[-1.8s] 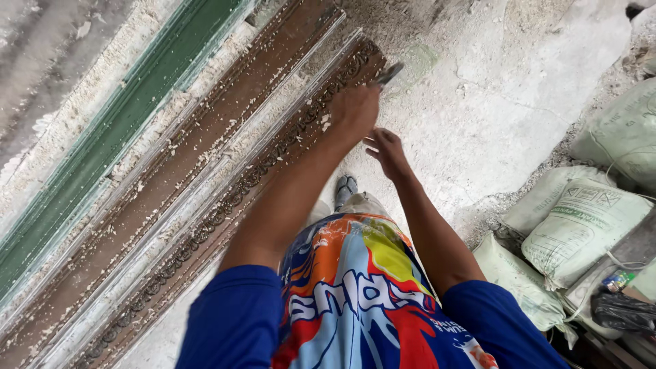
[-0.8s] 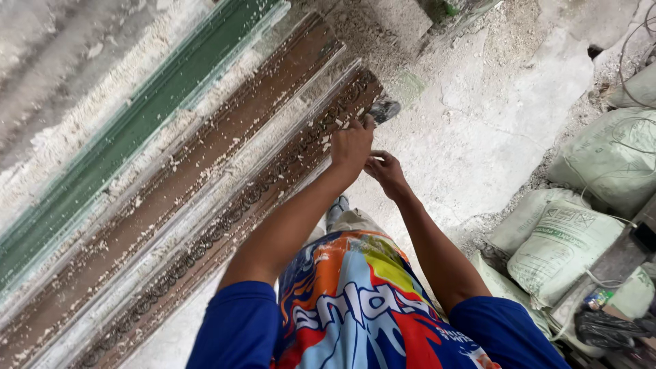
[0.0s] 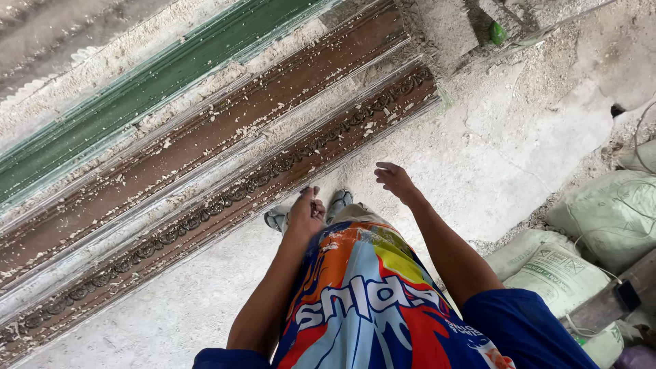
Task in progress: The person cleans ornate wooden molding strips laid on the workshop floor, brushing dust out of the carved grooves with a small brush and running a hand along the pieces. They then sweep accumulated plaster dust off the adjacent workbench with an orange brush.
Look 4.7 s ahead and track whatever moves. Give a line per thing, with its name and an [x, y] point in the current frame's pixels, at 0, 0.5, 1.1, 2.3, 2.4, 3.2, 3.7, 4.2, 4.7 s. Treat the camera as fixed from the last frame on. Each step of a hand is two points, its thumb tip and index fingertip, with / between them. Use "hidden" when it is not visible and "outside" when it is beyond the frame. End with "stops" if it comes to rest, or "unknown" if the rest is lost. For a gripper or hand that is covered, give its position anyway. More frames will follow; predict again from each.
metal putty knife with purple handle: [306, 193] [322, 211] [260, 234] outside outside outside outside outside outside
long green molding mold: [149, 90] [149, 90] [149, 90] [149, 90] [149, 90] [149, 90] [149, 90] outside outside
left hand: [311, 183]/[319, 186] [314, 225]/[319, 240] [270, 254]/[270, 251] outside outside outside outside outside outside
right hand: [372, 167]/[372, 160] [372, 188]/[374, 196] [306, 211]/[316, 209] outside outside outside outside outside outside

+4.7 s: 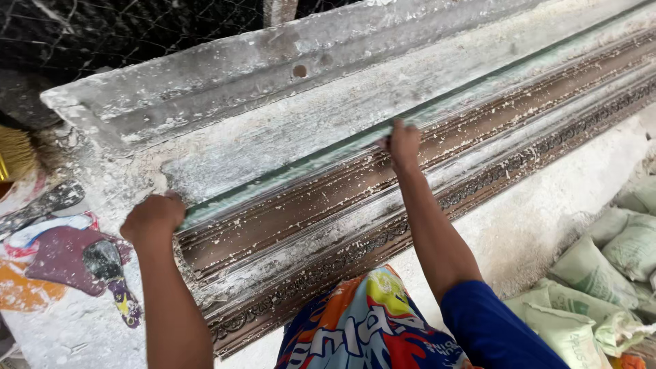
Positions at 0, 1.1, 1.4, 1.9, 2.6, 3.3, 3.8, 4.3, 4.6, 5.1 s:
long green molding mold: [420, 113] [395, 110] [384, 112] [403, 119] [392, 74] [385, 80] [368, 66] [354, 62] [353, 67] [359, 76]
left hand: [170, 191]/[166, 208] [333, 127]/[340, 106] [332, 125]/[320, 128] [312, 163]/[312, 153] [271, 112]/[277, 107] [262, 117]/[267, 115] [303, 77]/[290, 74] [313, 63]/[299, 59] [306, 70]/[297, 64] [286, 86]/[288, 78]
right hand: [394, 112]/[390, 123] [368, 83]/[396, 88] [382, 105]/[376, 103] [535, 70]/[528, 80] outside/[522, 3] [505, 11]/[508, 19] outside/[503, 5] outside/[481, 4] outside/[477, 7] [484, 5]/[483, 16]

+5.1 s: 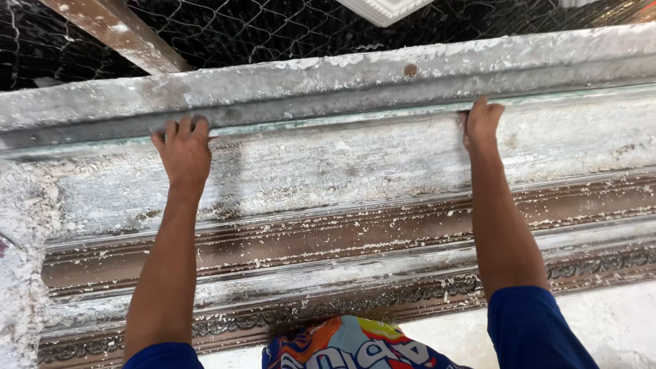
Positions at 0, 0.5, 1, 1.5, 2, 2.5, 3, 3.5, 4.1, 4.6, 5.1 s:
long plain brown molding mold: [354, 233] [354, 233] [354, 233] [354, 233] [354, 233] [354, 233] [354, 233] [312, 227] [311, 228] [319, 202] [312, 213]
left hand: [201, 131]/[204, 124] [216, 127]/[206, 122] [221, 120]/[207, 111] [221, 126]/[213, 127] [240, 116]/[230, 109] [239, 153]/[216, 127] [144, 223]/[115, 216] [75, 245]/[56, 247] [71, 235]/[77, 248] [243, 341]/[247, 338] [267, 237]/[285, 230]
right hand: [483, 82]/[484, 93] [472, 72]/[475, 84] [455, 104]/[470, 102] [472, 79]/[469, 91] [488, 77]/[501, 86] [424, 129]/[435, 119] [387, 200]/[384, 196] [345, 247]/[351, 240] [372, 225]/[382, 228] [338, 172]/[341, 183] [331, 181]/[335, 187]

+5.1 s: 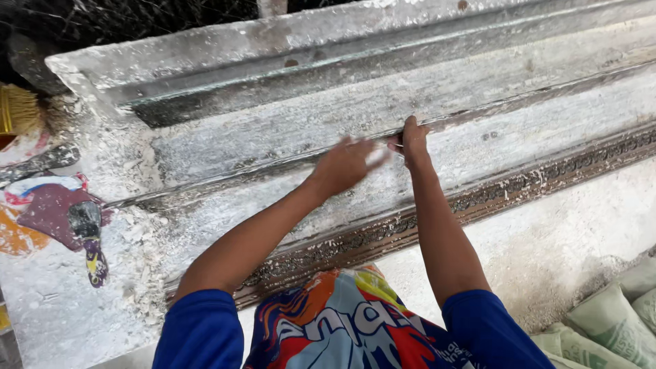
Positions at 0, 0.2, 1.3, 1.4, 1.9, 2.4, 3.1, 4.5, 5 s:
long plain brown molding mold: [384, 146] [389, 144] [437, 59] [428, 54] [409, 56] [402, 57] [264, 135] stops
long ornate brown molding mold: [400, 230] [400, 230] [400, 230] [400, 230] [400, 230] [400, 230] [400, 230] [365, 217] [385, 204]
left hand: [363, 162]/[379, 152] [342, 157]/[345, 150] [295, 103]/[306, 85] [297, 90]/[308, 71] [317, 70]/[313, 48] [323, 65]/[311, 34] [289, 272]/[266, 262] [168, 286]/[170, 294] [166, 266]/[162, 282]
right hand: [409, 106]/[403, 118] [418, 127]/[407, 131] [545, 21]/[555, 30] [541, 16]/[555, 24] [534, 11]/[534, 26] outside/[471, 17] [277, 247]/[257, 268] [393, 220]/[385, 216] [412, 205]/[417, 207]

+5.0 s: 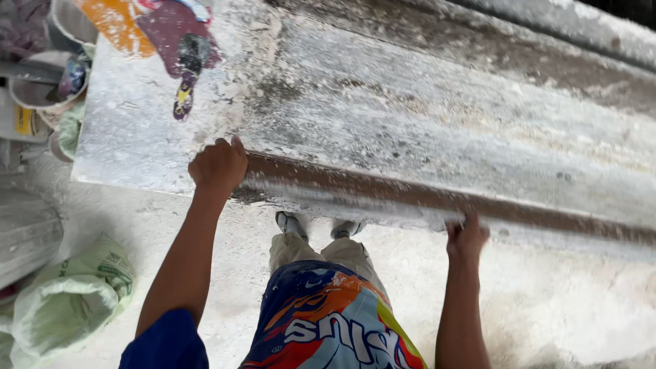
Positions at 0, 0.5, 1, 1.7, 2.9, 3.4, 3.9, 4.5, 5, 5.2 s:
long ornate brown molding mold: [430, 200] [446, 185] [471, 193] [512, 238] [574, 89] [556, 67] [361, 4] stops
left hand: [237, 141]/[223, 155] [395, 303]/[392, 297] [445, 227]/[444, 215] [386, 236]/[416, 229] [440, 54]/[466, 48] [458, 30]/[510, 14] [494, 156]/[493, 125] [197, 247]/[201, 207] [157, 222]/[131, 221] [137, 208]/[117, 206]
right hand: [472, 206]/[472, 212] [481, 150]/[463, 162] [483, 157]/[465, 168] [589, 260]/[565, 246] outside outside [469, 123]/[424, 128] [222, 206]/[202, 183] [156, 151]/[141, 177] [163, 57]/[144, 63]

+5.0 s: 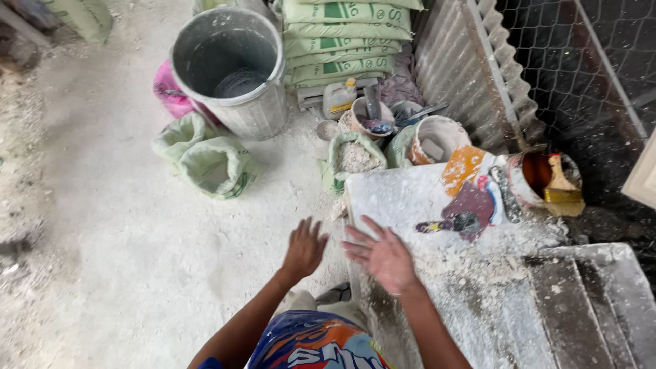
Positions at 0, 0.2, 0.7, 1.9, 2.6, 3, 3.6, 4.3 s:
metal putty knife with purple handle: [449, 224] [449, 224] [450, 244] [423, 243] [406, 213] [385, 239] [379, 256] [402, 241]
wide orange scraper: [462, 169] [462, 169] [462, 169] [418, 238] [381, 256] [374, 247] [367, 242] [400, 238]
left hand: [327, 238]/[320, 218] [331, 219]/[328, 205] [425, 164]/[419, 161] [406, 215]/[402, 206] [373, 218]/[396, 207] [352, 247]/[375, 239] [373, 283]/[372, 273] [392, 266]/[391, 253]
right hand: [391, 232]/[364, 223] [461, 220]/[445, 204] [409, 254]/[425, 245] [409, 252]/[407, 250] [384, 276]/[394, 288] [378, 262]/[363, 275] [357, 264]/[364, 256] [402, 256]/[400, 250]

